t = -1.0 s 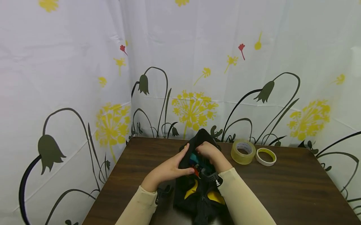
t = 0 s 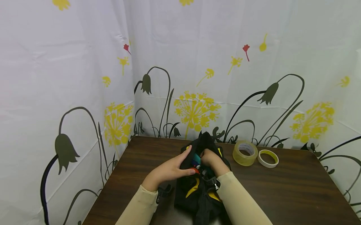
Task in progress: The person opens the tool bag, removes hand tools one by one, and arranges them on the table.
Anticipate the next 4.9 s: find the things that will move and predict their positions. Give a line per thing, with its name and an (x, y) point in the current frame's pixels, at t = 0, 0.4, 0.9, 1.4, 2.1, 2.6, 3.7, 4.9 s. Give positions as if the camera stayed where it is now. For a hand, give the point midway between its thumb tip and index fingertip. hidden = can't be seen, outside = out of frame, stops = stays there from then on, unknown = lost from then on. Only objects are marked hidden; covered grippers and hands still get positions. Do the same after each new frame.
teal utility knife: (197, 160) (198, 158) (201, 158) (207, 154) (222, 155) (256, 154) (293, 169) (286, 166)
right hand: (197, 160) (196, 160) (193, 153) (198, 149) (216, 150) (248, 148) (286, 166) (281, 168)

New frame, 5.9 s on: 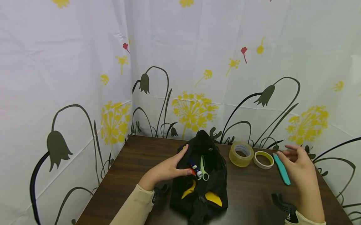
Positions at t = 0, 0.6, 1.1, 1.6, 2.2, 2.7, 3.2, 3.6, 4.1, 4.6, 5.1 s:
blue and white glue stick: (197, 171) (197, 171) (197, 171) (197, 171) (197, 171) (194, 165) (195, 162) (196, 158) (199, 156) (208, 159) (228, 156)
right hand: (272, 147) (234, 146) (199, 149) (186, 152) (185, 159) (186, 164) (186, 161) (187, 156) (192, 151) (198, 152) (220, 150)

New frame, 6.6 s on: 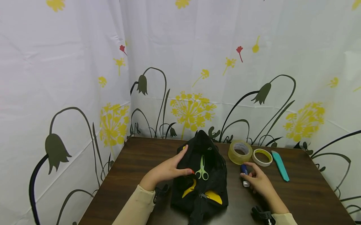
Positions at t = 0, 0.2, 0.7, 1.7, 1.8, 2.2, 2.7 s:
right hand: (234, 167) (234, 167) (234, 167) (239, 155) (237, 154) (225, 146) (198, 145)

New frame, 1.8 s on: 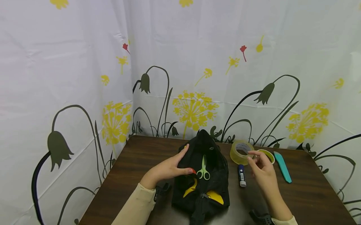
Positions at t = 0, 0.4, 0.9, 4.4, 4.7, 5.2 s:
light green scissors: (204, 169) (204, 169) (204, 169) hidden (199, 164) (203, 162)
right hand: (239, 154) (227, 146) (200, 145) (193, 163) (192, 160) (193, 153)

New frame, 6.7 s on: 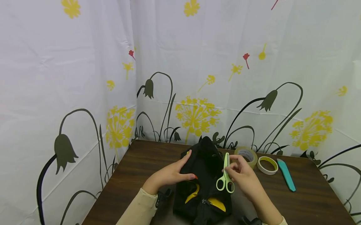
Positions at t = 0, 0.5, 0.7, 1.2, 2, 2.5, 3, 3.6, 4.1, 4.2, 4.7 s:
light green scissors: (226, 176) (249, 185) (260, 189) (266, 195) (268, 193) stops
right hand: (218, 161) (241, 171) (251, 175) (257, 183) (259, 184) (260, 183) (269, 178) (243, 170) (212, 174) (209, 169) (197, 154)

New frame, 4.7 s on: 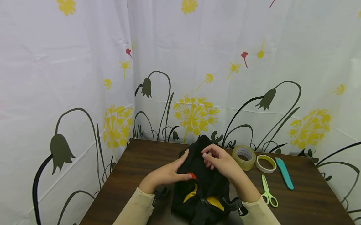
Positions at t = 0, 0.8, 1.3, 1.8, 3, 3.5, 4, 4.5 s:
right hand: (195, 154) (187, 154) (186, 162) (185, 172) (186, 173) (186, 174) (185, 173) (189, 168)

